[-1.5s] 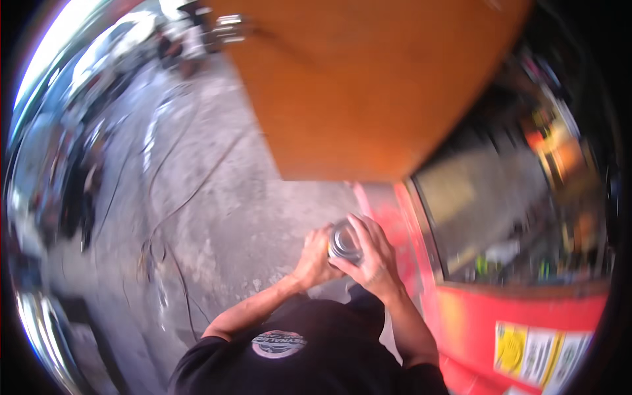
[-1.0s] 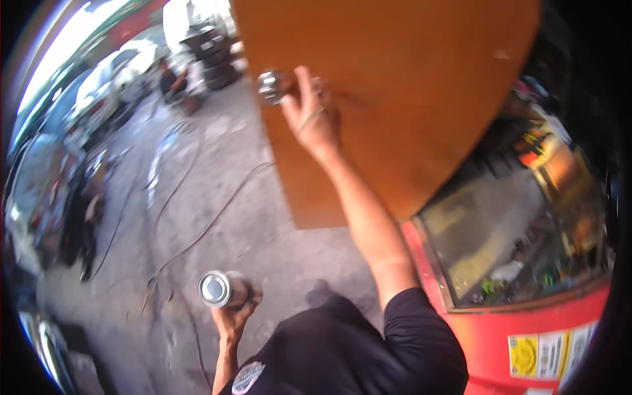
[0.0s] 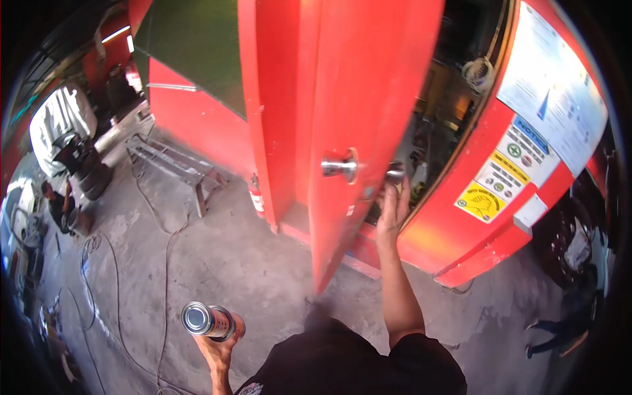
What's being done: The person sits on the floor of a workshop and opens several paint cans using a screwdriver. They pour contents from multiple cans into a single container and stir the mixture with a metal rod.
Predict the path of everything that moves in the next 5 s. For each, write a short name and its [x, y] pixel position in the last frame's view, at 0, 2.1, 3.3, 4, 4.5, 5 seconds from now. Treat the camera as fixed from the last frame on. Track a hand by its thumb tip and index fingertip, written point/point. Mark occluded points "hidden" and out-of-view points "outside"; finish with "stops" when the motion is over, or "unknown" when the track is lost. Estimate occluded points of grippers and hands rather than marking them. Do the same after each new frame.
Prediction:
orange and red door: [365, 118] [55, 292] stops
small yellow can with silver top: [202, 320] [227, 294] [69, 362] hidden hidden hidden
medium yellow and blue can with embossed silver lid: [226, 326] [240, 304] [78, 360] [48, 339] hidden hidden
left hand: [238, 334]/[206, 316] [257, 308]/[220, 302] [78, 354]/[71, 361] unknown
right hand: [389, 189]/[399, 173] [412, 118]/[418, 104] [95, 304]/[96, 302] [81, 304]/[84, 304] [38, 292]/[39, 292] [31, 293]/[31, 294]

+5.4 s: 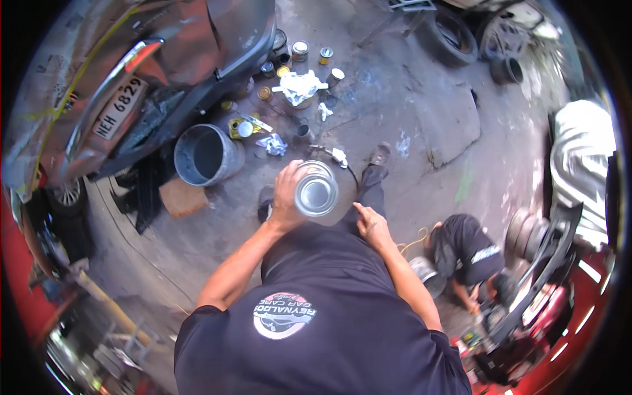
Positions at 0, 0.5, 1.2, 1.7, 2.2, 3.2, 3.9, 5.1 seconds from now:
small yellow can with silver top: [316, 194] [381, 117] [357, 102] stops
medium yellow and blue can with embossed silver lid: [315, 176] [366, 123] [349, 109] stops
left hand: [321, 199]/[308, 166] [380, 141]/[366, 119] [359, 118]/[347, 102] [353, 117]/[343, 103] [344, 120]/[335, 110] [324, 101]/[319, 100] [336, 115]/[329, 112] [323, 106]/[322, 106]
right hand: [360, 218]/[357, 203] [411, 200]/[400, 188] [362, 80]/[356, 73] [341, 72]/[331, 61] [334, 74]/[329, 63] [332, 63]/[326, 52] [335, 60]/[328, 46] [348, 81]/[339, 78]

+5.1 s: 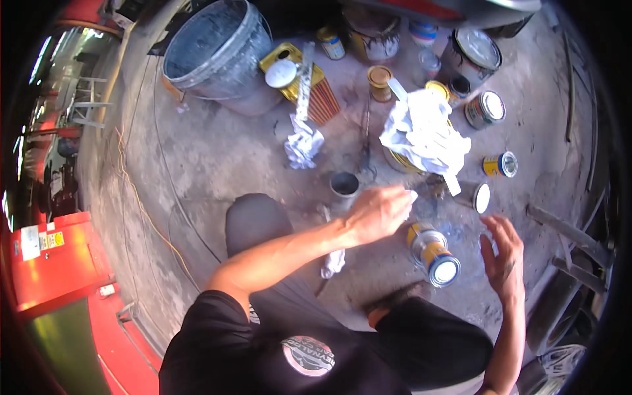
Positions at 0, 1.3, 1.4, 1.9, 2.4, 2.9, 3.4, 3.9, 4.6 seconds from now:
small yellow can with silver top: [440, 266] [440, 266] [440, 266] [427, 252] [412, 236] [380, 193] stops
long dark-handled screwdriver: [366, 138] [356, 179] [358, 196] [420, 342] [401, 331] [423, 272] [462, 150] [460, 137] [552, 270]
large paint can covered with white cloth: [422, 136] [422, 136] [422, 136] [422, 136] [422, 136] [422, 136] [421, 134] [420, 130] [534, 232]
left hand: [407, 206]/[405, 204] [360, 177]/[360, 170] [375, 195]/[386, 186] [443, 293]/[466, 276] [404, 252]/[432, 232] [375, 202]/[393, 183] [408, 121]/[391, 107] [403, 122]/[402, 116] [538, 241]/[542, 207]
right hand: [485, 240]/[485, 217] [361, 224]/[361, 212] [354, 248]/[364, 230] [424, 332]/[436, 321] [398, 322]/[409, 309] [420, 250]/[421, 241] [452, 147]/[465, 142] [442, 141]/[451, 140] [548, 256]/[544, 248]

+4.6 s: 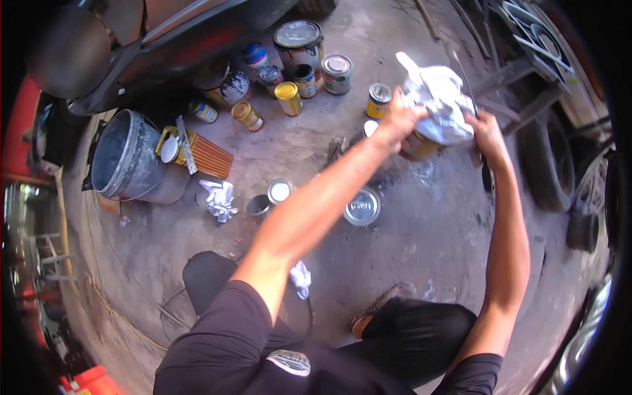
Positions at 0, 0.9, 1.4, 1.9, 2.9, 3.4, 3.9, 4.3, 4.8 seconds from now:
long dark-handled screwdriver: [477, 118] [497, 164] [473, 254] [438, 289] [433, 286] [435, 282] [432, 287] [430, 281] [430, 276]
small can with brown-gold lid: [247, 116] [245, 113] [248, 114] [252, 97] [300, 127] [301, 126] [301, 126] [301, 126] [277, 118]
left hand: [431, 109]/[418, 88] [262, 122]/[247, 113] [259, 117]/[230, 106] [262, 99]/[241, 89] [308, 141]/[298, 113] [329, 79]/[330, 64] [331, 96]/[331, 85] [308, 137]/[306, 104] [287, 129]/[273, 102]
right hand: [465, 115]/[460, 117] [497, 146]/[500, 135] [465, 266]/[459, 250] [425, 293]/[422, 282] [427, 296]/[420, 284] [429, 290]/[424, 278] stops

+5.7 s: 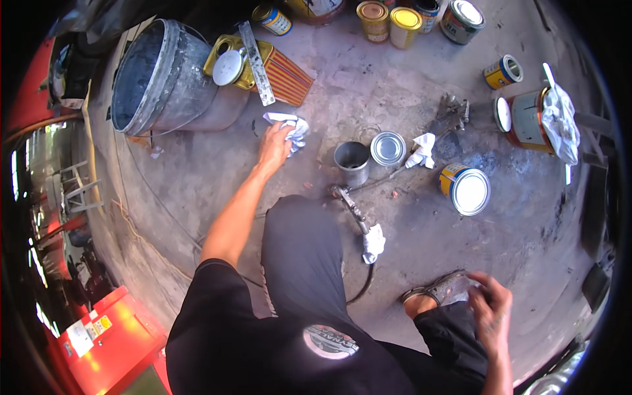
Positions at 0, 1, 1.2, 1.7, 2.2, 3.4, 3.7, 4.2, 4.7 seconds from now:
long dark-handled screwdriver: hidden [418, 160] [411, 168] [397, 183] [438, 171] [445, 272] [448, 269] [448, 269] [442, 254]
crumpled bluish-white rag: [290, 130] [393, 139] [369, 158] [402, 164] [437, 152] [328, 109] stops
left hand: [291, 142]/[292, 125] [358, 152]/[376, 117] [346, 86]/[380, 76] [390, 112]/[406, 104] [425, 147]/[440, 139] [455, 207]/[481, 173] [454, 206]/[481, 170] [471, 212]/[472, 193] [439, 138]/[439, 122]
right hand: [472, 291]/[469, 278] [396, 149]/[393, 133] [363, 189]/[372, 177] [392, 184]/[401, 166] [423, 181]/[440, 154] [452, 262]/[456, 247] [456, 259]/[459, 242] [457, 257]/[458, 241] [448, 247]/[452, 228]

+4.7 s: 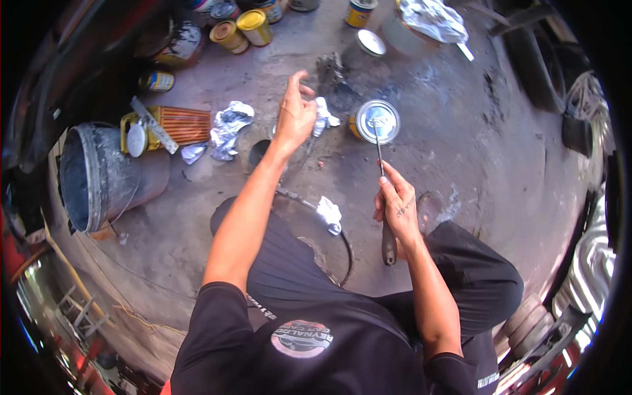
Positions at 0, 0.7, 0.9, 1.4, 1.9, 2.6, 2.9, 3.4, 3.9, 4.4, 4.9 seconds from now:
medium yellow and blue can with embossed silver lid: [374, 122] [380, 122] [380, 121] [380, 122] [378, 121] [416, 146] [402, 135] [381, 126] [375, 125] stops
long dark-handled screwdriver: [383, 188] [403, 199] [412, 197] [395, 187] [394, 190] [423, 264] [419, 229] [400, 198] [353, 169] [268, 143] [335, 213]
crumpled bluish-white rag: [230, 128] [230, 128] [230, 128] [230, 128] [230, 128] [230, 128] [230, 128] [230, 128] [241, 113] [224, 94] [227, 104]
left hand: [321, 97]/[315, 85] [376, 144]/[384, 104] [377, 144]/[388, 103] [376, 143]/[392, 104] [373, 144]/[387, 101] [401, 196]/[432, 136] [386, 165]/[414, 117] [372, 144]/[393, 105] [241, 109]/[227, 94] [221, 97]/[222, 102] [217, 94]/[210, 96]
right hand: [382, 178]/[380, 162] [401, 189]/[399, 172] [409, 180]/[404, 167] [393, 190]/[398, 167] [392, 182]/[395, 166] [422, 274]/[418, 257] [417, 237]/[419, 221] [399, 201]/[400, 185] [354, 171]/[353, 142] [258, 132]/[255, 113] [322, 182]/[315, 151]

